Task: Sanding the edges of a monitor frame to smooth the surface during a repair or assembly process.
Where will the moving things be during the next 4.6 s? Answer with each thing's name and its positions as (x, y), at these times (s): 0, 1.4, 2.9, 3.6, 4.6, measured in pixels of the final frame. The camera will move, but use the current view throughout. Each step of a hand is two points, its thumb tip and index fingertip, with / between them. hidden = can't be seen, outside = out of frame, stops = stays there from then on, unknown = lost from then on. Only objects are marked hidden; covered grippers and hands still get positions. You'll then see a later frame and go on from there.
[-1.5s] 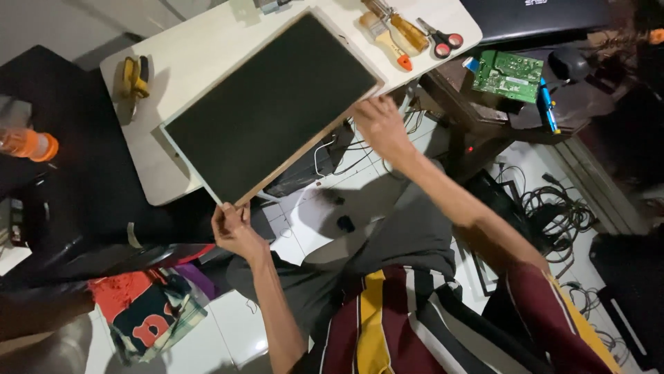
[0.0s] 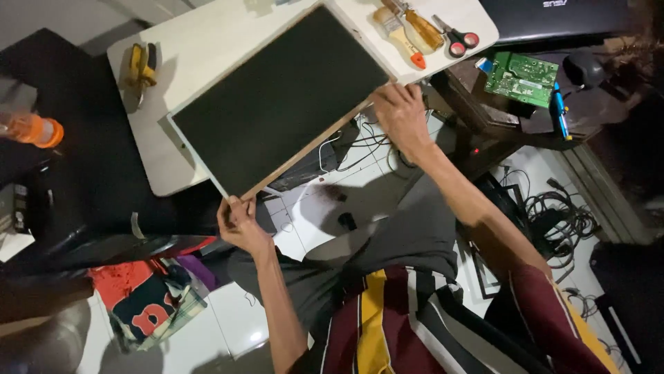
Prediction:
right hand: (373, 99)/(370, 101) (369, 105)/(368, 104) (373, 97)/(374, 99) (399, 83)/(394, 81) (391, 90)/(387, 87)

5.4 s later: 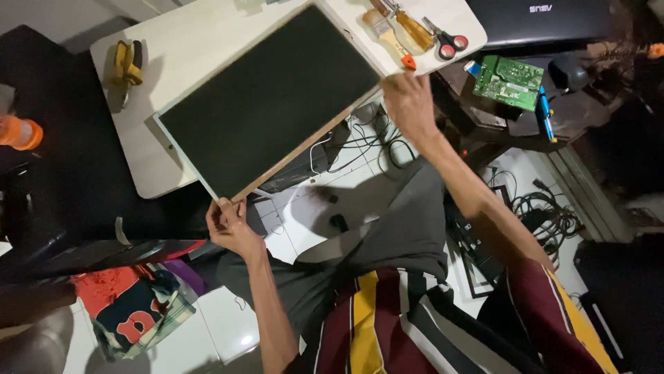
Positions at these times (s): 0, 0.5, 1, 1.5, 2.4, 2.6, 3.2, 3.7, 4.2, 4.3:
right hand: (381, 87)/(381, 88) (376, 99)/(372, 90) (378, 89)/(377, 89) (381, 86)/(377, 87) (387, 86)/(381, 83) (385, 89)/(381, 82) (368, 98)/(367, 98) (369, 98)/(372, 104) (369, 97)/(372, 96) (370, 99)/(368, 97)

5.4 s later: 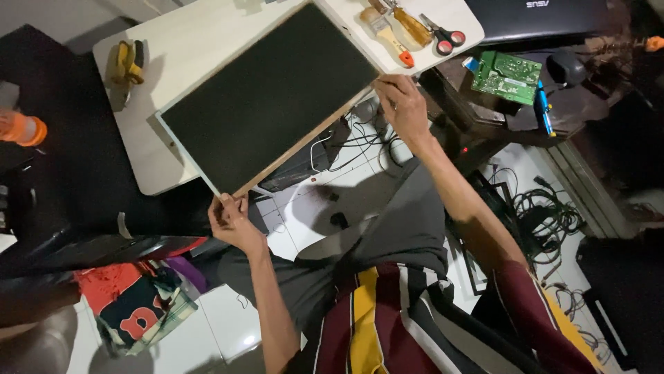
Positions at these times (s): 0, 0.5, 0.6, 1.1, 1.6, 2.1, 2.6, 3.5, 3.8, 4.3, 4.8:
right hand: (378, 88)/(373, 86) (371, 88)/(368, 87) (362, 100)/(360, 101) (372, 89)/(364, 88) (344, 113)/(338, 110) (340, 124)/(335, 122) (351, 110)/(348, 107) (324, 126)/(321, 122) (328, 128)/(325, 127) (323, 129)/(325, 129) (326, 134)/(328, 132)

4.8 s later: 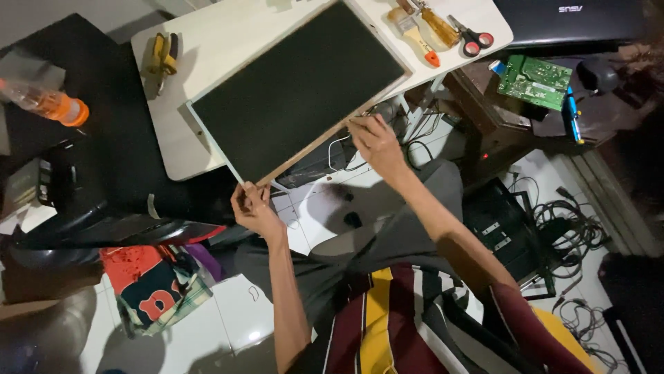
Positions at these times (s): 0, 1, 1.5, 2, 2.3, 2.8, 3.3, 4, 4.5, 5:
right hand: (348, 133)/(351, 131) (362, 114)/(360, 112) (353, 122)/(352, 118) (358, 119)/(355, 117) (359, 119)/(356, 119) (360, 121)/(357, 121) (370, 116)/(367, 110) (378, 106)/(378, 102) (359, 116)/(359, 115) (355, 121)/(355, 118)

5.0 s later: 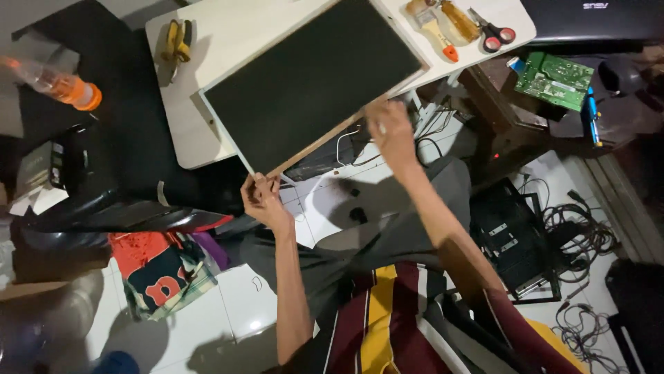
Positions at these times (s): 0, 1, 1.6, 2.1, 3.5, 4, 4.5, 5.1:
black LCD monitor panel with metal frame: (312, 82) (313, 87) (311, 84) (311, 85) (312, 82) (313, 87) (309, 99) (310, 94)
small blue-grey sandpaper piece: hidden hidden hidden hidden (397, 160) (399, 164) (394, 155) (388, 104)
left hand: (256, 172)/(254, 172) (257, 173)/(254, 174) (257, 171)/(252, 173) (255, 171)/(252, 172) (243, 160)/(254, 166) (243, 160)/(258, 167) (249, 177)/(265, 180) (267, 175)/(284, 178)
right hand: (367, 117)/(367, 113) (380, 108)/(377, 103) (360, 126)/(357, 119) (360, 132)/(358, 126) (383, 163)/(394, 155) (389, 163)/(400, 174) (389, 154)/(396, 153) (383, 104)/(402, 86)

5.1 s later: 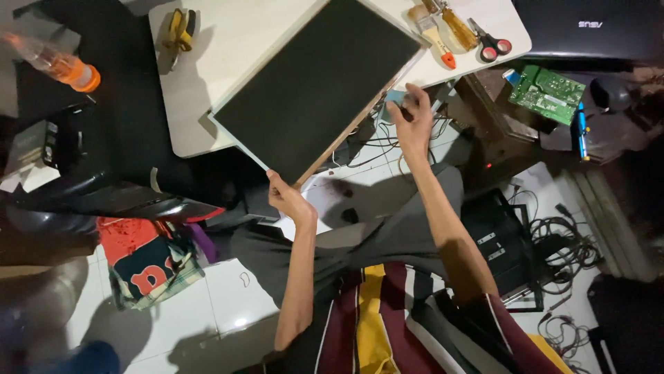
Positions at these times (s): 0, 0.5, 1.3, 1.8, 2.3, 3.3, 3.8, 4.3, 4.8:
small blue-grey sandpaper piece: (393, 104) (387, 103) (382, 94) (379, 98) (380, 96) (385, 90) (386, 90) (370, 107) hidden
left hand: (269, 167)/(285, 171) (266, 173)/(282, 186) (275, 178)/(286, 180) (277, 178)/(287, 176) stops
right hand: (389, 104)/(408, 87) (395, 113)/(390, 85) (380, 103)/(375, 106) (370, 112)/(366, 109) (372, 111)/(366, 108) (383, 108)/(371, 103) (380, 108)/(372, 106) (368, 125)/(356, 118) (356, 133)/(347, 127)

